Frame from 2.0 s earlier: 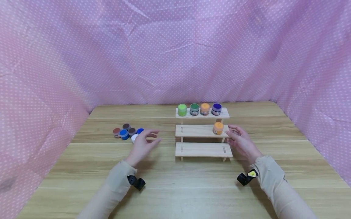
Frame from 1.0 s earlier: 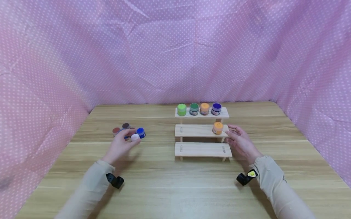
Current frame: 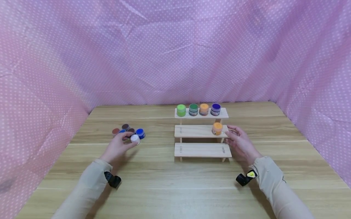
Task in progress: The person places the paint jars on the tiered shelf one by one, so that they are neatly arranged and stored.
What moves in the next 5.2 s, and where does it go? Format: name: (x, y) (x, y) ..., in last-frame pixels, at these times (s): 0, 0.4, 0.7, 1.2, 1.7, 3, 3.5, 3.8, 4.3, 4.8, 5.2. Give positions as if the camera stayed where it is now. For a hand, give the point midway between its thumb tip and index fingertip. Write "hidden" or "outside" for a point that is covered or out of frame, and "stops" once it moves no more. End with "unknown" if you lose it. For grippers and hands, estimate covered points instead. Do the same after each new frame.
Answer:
white paint jar: (135, 139) (135, 139) (135, 139) (137, 141) (138, 143) (138, 144) (138, 142) (140, 139) (147, 135) (158, 132) (169, 128)
left hand: (133, 139) (133, 138) (134, 139) (134, 140) (137, 143) (136, 144) (136, 141) (138, 139) (146, 134) (157, 132) (169, 127)

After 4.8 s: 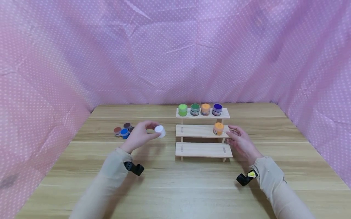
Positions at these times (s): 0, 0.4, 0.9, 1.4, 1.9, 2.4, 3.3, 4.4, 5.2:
white paint jar: (160, 131) (171, 127) (186, 123) (198, 124) (204, 127) stops
left hand: (159, 131) (170, 126) (186, 122) (199, 123) (206, 127) (208, 128) (208, 128) (198, 127) (181, 128)

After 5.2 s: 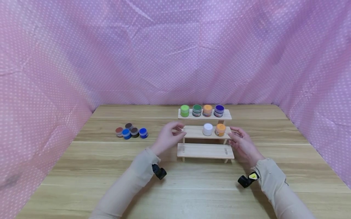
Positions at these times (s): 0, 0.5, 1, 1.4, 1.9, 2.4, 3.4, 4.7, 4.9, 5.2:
royal blue paint jar: (144, 133) (144, 133) (144, 133) (144, 133) (144, 133) (144, 135) (144, 135) (147, 140) stops
left hand: (185, 130) (179, 133) (173, 138) (165, 141) (151, 138) (145, 133) (144, 132) (145, 139) stops

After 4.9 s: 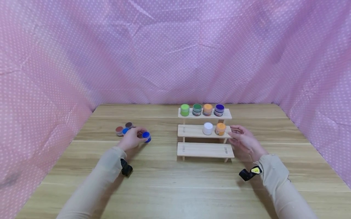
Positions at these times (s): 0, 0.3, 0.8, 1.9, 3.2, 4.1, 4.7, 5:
royal blue paint jar: (147, 137) (147, 137) (148, 137) (155, 129) (179, 122) (191, 127) (195, 128) (197, 128)
left hand: (145, 136) (145, 136) (146, 136) (153, 128) (179, 120) (192, 126) (196, 126) (198, 127)

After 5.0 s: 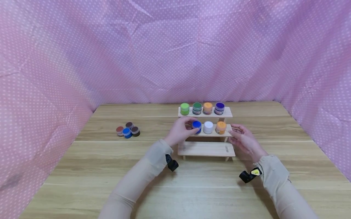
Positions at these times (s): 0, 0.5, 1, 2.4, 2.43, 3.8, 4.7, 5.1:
left hand: (198, 126) (199, 127) (197, 124) (173, 130) (173, 130) (135, 128) stops

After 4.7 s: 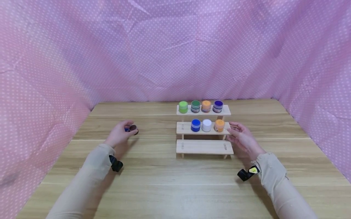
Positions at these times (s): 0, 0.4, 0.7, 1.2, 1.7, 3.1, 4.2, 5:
dark brown paint jar: (134, 130) (134, 129) (135, 131) (138, 133) (139, 135) (141, 132) (153, 123) (166, 122)
left hand: (133, 127) (133, 128) (134, 128) (136, 131) (138, 133) (140, 131) (153, 122) (166, 120)

